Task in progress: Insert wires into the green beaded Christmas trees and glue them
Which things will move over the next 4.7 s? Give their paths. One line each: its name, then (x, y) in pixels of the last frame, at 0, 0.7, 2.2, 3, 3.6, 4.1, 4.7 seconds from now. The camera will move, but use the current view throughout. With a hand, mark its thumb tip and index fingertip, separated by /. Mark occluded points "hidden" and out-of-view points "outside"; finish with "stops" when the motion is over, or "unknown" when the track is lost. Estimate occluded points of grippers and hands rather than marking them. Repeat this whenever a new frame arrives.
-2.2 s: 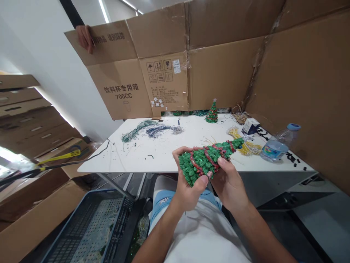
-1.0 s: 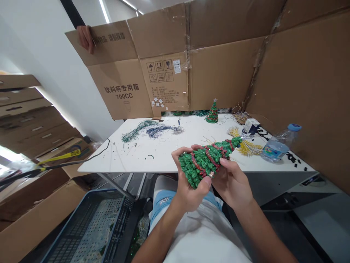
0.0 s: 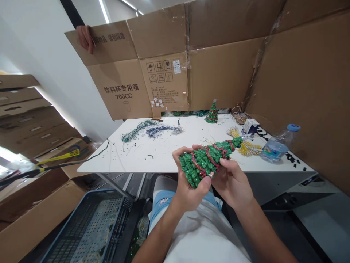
green Christmas tree with red garland: (207, 159) (207, 158) (207, 158) (206, 158) (214, 159) (205, 165) (205, 163)
left hand: (211, 175)/(196, 154) (211, 174)/(195, 153) (211, 175)/(198, 154) (212, 173)/(196, 154) (196, 174)/(196, 148) (207, 179)/(195, 148) (199, 171)/(197, 146)
right hand: (216, 157)/(204, 148) (216, 156)/(205, 149) (216, 157)/(203, 149) (223, 150)/(212, 144) (220, 146)/(210, 146) (203, 155)/(198, 156) (213, 146)/(205, 148)

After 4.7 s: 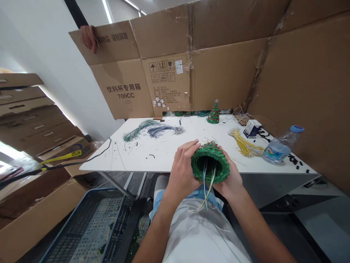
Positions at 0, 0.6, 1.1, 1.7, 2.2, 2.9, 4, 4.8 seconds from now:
green Christmas tree with red garland: (210, 162) (223, 154) (219, 154) (209, 152) (209, 152) (212, 150) (208, 149) (190, 144)
left hand: (203, 170)/(202, 145) (193, 158)/(197, 159) (211, 168)/(197, 141) (192, 157)/(193, 157) (190, 158)/(196, 154) (203, 165)/(203, 158) (197, 156)/(197, 153) (177, 146)/(183, 141)
right hand: (217, 145)/(209, 147) (243, 145)/(224, 140) (238, 151)/(222, 139) (219, 157)/(218, 147) (218, 157)/(220, 149) (229, 151)/(225, 138) (215, 156)/(219, 148) (224, 151)/(226, 153)

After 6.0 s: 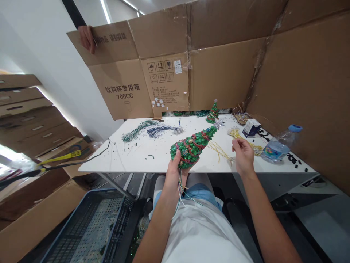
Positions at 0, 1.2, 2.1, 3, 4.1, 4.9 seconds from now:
green Christmas tree with red garland: (192, 146) (199, 148) (204, 150) stops
yellow and white wire pair: (236, 148) (290, 147) (281, 170) (265, 183) (262, 194) (263, 199)
left hand: (179, 148)/(184, 144) (190, 153)/(187, 150) (196, 154)/(194, 150) (194, 153)/(189, 151) (194, 154)/(192, 151) (195, 154)/(193, 149)
right hand: (233, 140)/(234, 142) (250, 146)/(251, 146) (232, 152)/(234, 151) (230, 157)/(233, 156) (229, 160)/(230, 165) (226, 163)/(230, 170)

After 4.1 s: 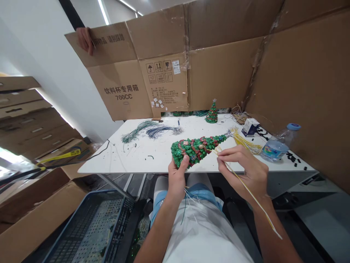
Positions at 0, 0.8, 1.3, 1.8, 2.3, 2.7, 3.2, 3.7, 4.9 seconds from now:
yellow and white wire pair: (250, 193) (251, 197) (256, 183) (254, 178) (256, 176) (255, 171) (259, 174) (251, 190) (250, 168)
right hand: (220, 159)/(220, 164) (218, 162)/(220, 169) (218, 156)/(219, 158) (217, 155)/(219, 156) (218, 153)/(223, 154) (215, 154)/(223, 154) (217, 153)/(222, 154) (216, 157)/(217, 158) (214, 155)/(219, 152)

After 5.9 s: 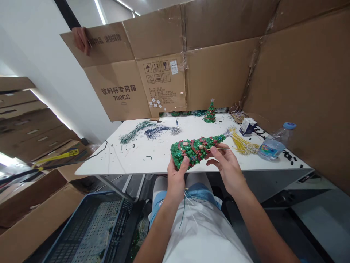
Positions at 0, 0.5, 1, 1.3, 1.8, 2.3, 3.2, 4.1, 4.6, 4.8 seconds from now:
green Christmas tree with red garland: (195, 150) (209, 153) (212, 156) (207, 159) (203, 165) (200, 160) (196, 151) stops
yellow and white wire pair: (232, 148) (244, 149) hidden hidden hidden hidden (230, 151) (270, 152) (266, 157) (266, 157)
left hand: (186, 155)/(183, 148) (206, 180)/(203, 155) (205, 171)/(211, 164) (202, 170)/(201, 154) (191, 164)/(189, 153) (191, 166)/(194, 163) (190, 158)/(188, 150) (189, 159)/(187, 149) stops
right hand: (210, 148)/(212, 148) (229, 149)/(214, 142) (233, 148)/(217, 143) (226, 151)/(213, 147) (221, 154)/(207, 149) unknown

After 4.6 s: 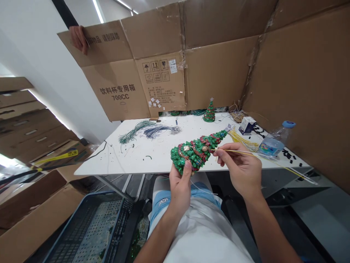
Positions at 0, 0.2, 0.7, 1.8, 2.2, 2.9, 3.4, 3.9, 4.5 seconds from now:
green Christmas tree with red garland: (196, 152) (196, 152) (197, 152) (199, 152) (204, 153) (205, 154) (196, 153) stops
yellow and white wire pair: (266, 156) (266, 156) (260, 157) (257, 144) (263, 145) (263, 145) (246, 150) stops
left hand: (188, 159)/(186, 148) (188, 160)/(186, 148) (188, 160)/(187, 149) (190, 162)/(190, 150) (195, 163)/(194, 152) (195, 163)/(197, 154) (186, 157)/(188, 150) stops
right hand: (218, 150)/(218, 151) (218, 149)/(219, 151) (214, 151)/(220, 152) (220, 146)/(214, 143) (224, 149)/(211, 142) (226, 148)/(213, 150) (214, 147)/(215, 150) (215, 147)/(215, 151) (215, 148)/(220, 148)

